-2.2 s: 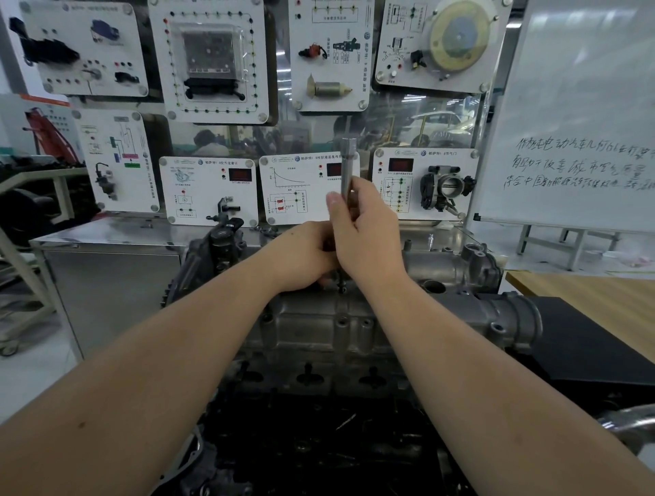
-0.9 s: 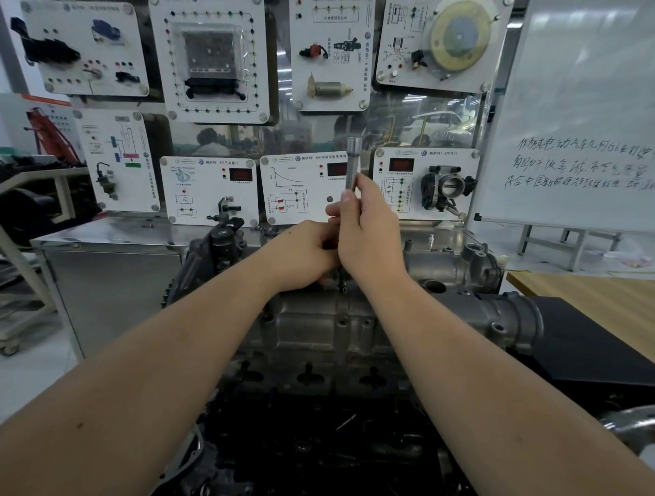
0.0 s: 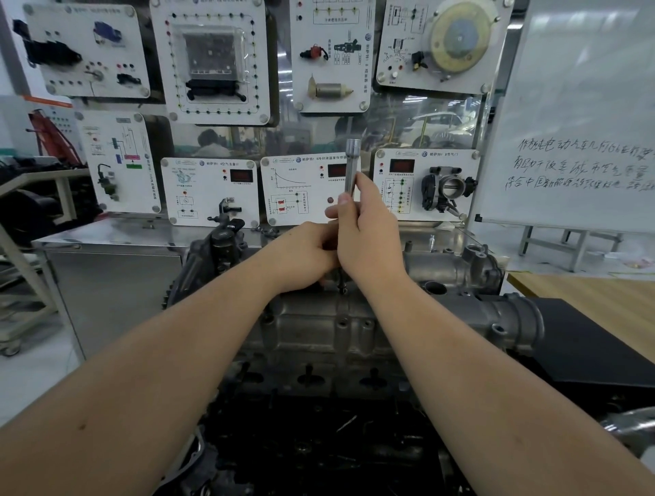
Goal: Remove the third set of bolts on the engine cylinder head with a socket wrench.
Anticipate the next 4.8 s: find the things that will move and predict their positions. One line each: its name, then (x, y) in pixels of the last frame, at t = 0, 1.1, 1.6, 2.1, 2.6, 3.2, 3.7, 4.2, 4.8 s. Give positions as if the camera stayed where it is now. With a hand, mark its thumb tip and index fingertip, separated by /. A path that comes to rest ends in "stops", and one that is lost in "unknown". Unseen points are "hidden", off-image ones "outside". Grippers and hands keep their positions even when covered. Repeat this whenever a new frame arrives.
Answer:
right hand: (343, 194)/(349, 171) (341, 195)/(355, 165) (342, 196)/(338, 185) (338, 195)/(337, 219) (337, 195)/(335, 214) (347, 192)/(348, 173) (347, 192)/(335, 195) (340, 193)/(343, 172) (341, 191)/(342, 176)

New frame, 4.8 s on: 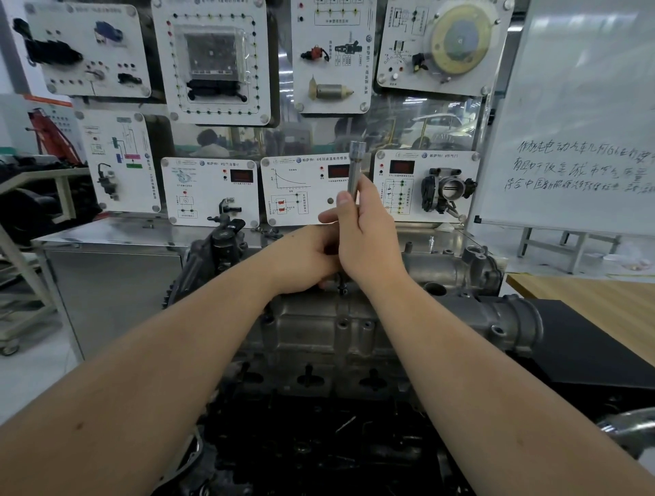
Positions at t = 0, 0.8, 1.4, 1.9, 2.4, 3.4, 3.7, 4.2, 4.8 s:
silver socket wrench extension bar: (350, 210) (345, 210) (348, 210) (347, 210) (343, 211) (341, 210) (345, 211) (345, 210) (336, 211)
left hand: (347, 260)/(363, 256) (342, 254)/(354, 258) (341, 258)/(358, 259) (345, 254)/(362, 253) (346, 253)/(357, 255) (346, 255)/(358, 256) (338, 255)/(355, 259) (342, 252)/(364, 253) (335, 257)/(347, 268)
right hand: (342, 192)/(343, 177) (339, 196)/(334, 197) (347, 193)/(341, 184) (344, 194)/(350, 169) (336, 196)/(335, 183) (336, 198)/(338, 190) (340, 195)/(341, 179) (338, 193)/(341, 175) (328, 199)/(330, 193)

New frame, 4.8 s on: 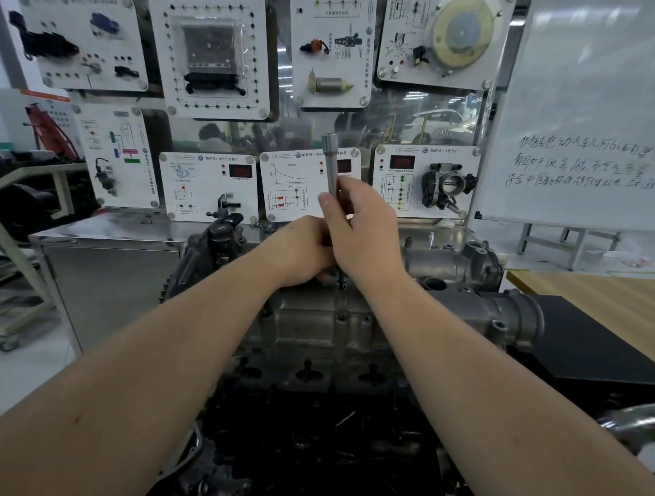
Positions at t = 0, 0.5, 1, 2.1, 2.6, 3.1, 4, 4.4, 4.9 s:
left hand: (334, 252)/(346, 263) (342, 247)/(355, 248) (338, 248)/(356, 246) (337, 249)/(357, 252) (335, 250)/(352, 259) (340, 248)/(357, 250) (340, 251)/(356, 257) (336, 250)/(353, 252) (336, 249)/(353, 250)
right hand: (327, 193)/(329, 186) (338, 192)/(333, 186) (338, 191)/(336, 181) (338, 188)/(350, 156) (343, 191)/(349, 160) (340, 187)/(348, 158) (339, 188)/(344, 165) (338, 187)/(343, 162) (333, 189)/(335, 171)

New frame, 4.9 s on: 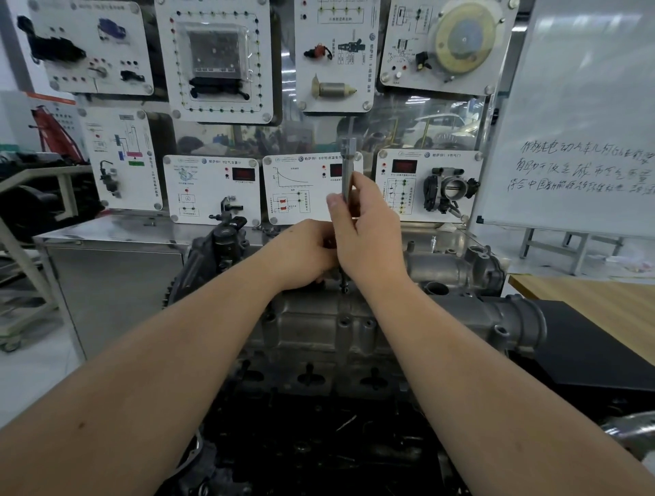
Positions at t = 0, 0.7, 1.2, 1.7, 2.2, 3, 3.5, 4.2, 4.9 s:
right hand: (336, 194)/(338, 176) (349, 192)/(351, 171) (347, 190)/(351, 171) (330, 195)/(332, 187) (345, 193)/(341, 197) (336, 193)/(340, 177) (339, 193)/(335, 196) (349, 191)/(353, 167) (338, 193)/(336, 193)

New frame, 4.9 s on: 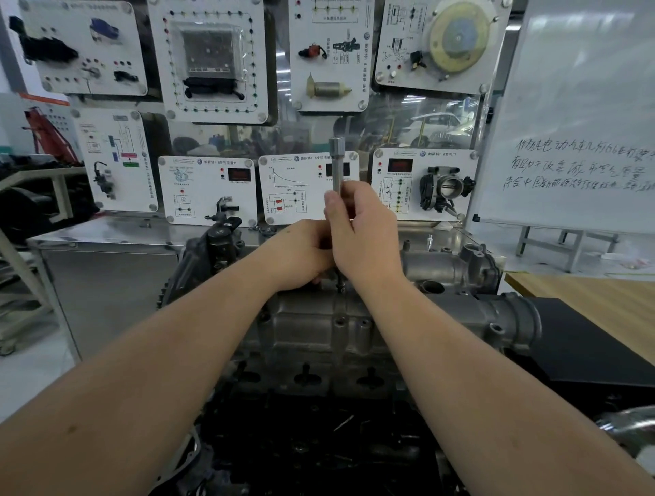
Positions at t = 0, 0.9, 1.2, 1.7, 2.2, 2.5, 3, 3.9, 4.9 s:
right hand: (333, 193)/(331, 192) (333, 192)/(330, 203) (338, 188)/(337, 174) (336, 188)/(334, 197) (329, 192)/(329, 204) (339, 188)/(330, 181) (327, 192)/(327, 182) (332, 192)/(327, 195) (330, 193)/(331, 211)

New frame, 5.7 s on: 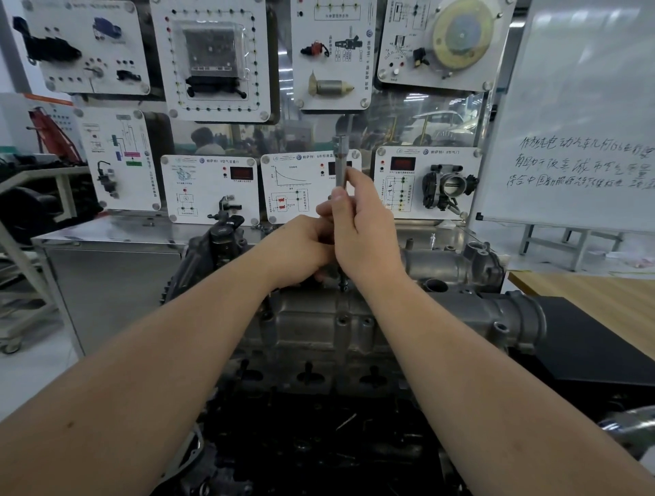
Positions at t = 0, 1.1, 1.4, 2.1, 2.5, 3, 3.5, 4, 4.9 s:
left hand: (338, 253)/(356, 252) (339, 255)/(356, 271) (337, 254)/(358, 260) (340, 252)/(362, 258) (338, 255)/(349, 264) (336, 254)/(356, 259) (335, 255)/(348, 260) (336, 252)/(351, 255) (340, 252)/(362, 249)
right hand: (335, 188)/(338, 167) (337, 189)/(337, 167) (328, 191)/(328, 197) (339, 190)/(336, 192) (329, 194)/(332, 185) (332, 191)/(335, 212) (328, 192)/(330, 201) (331, 190)/(336, 186) (332, 190)/(330, 199)

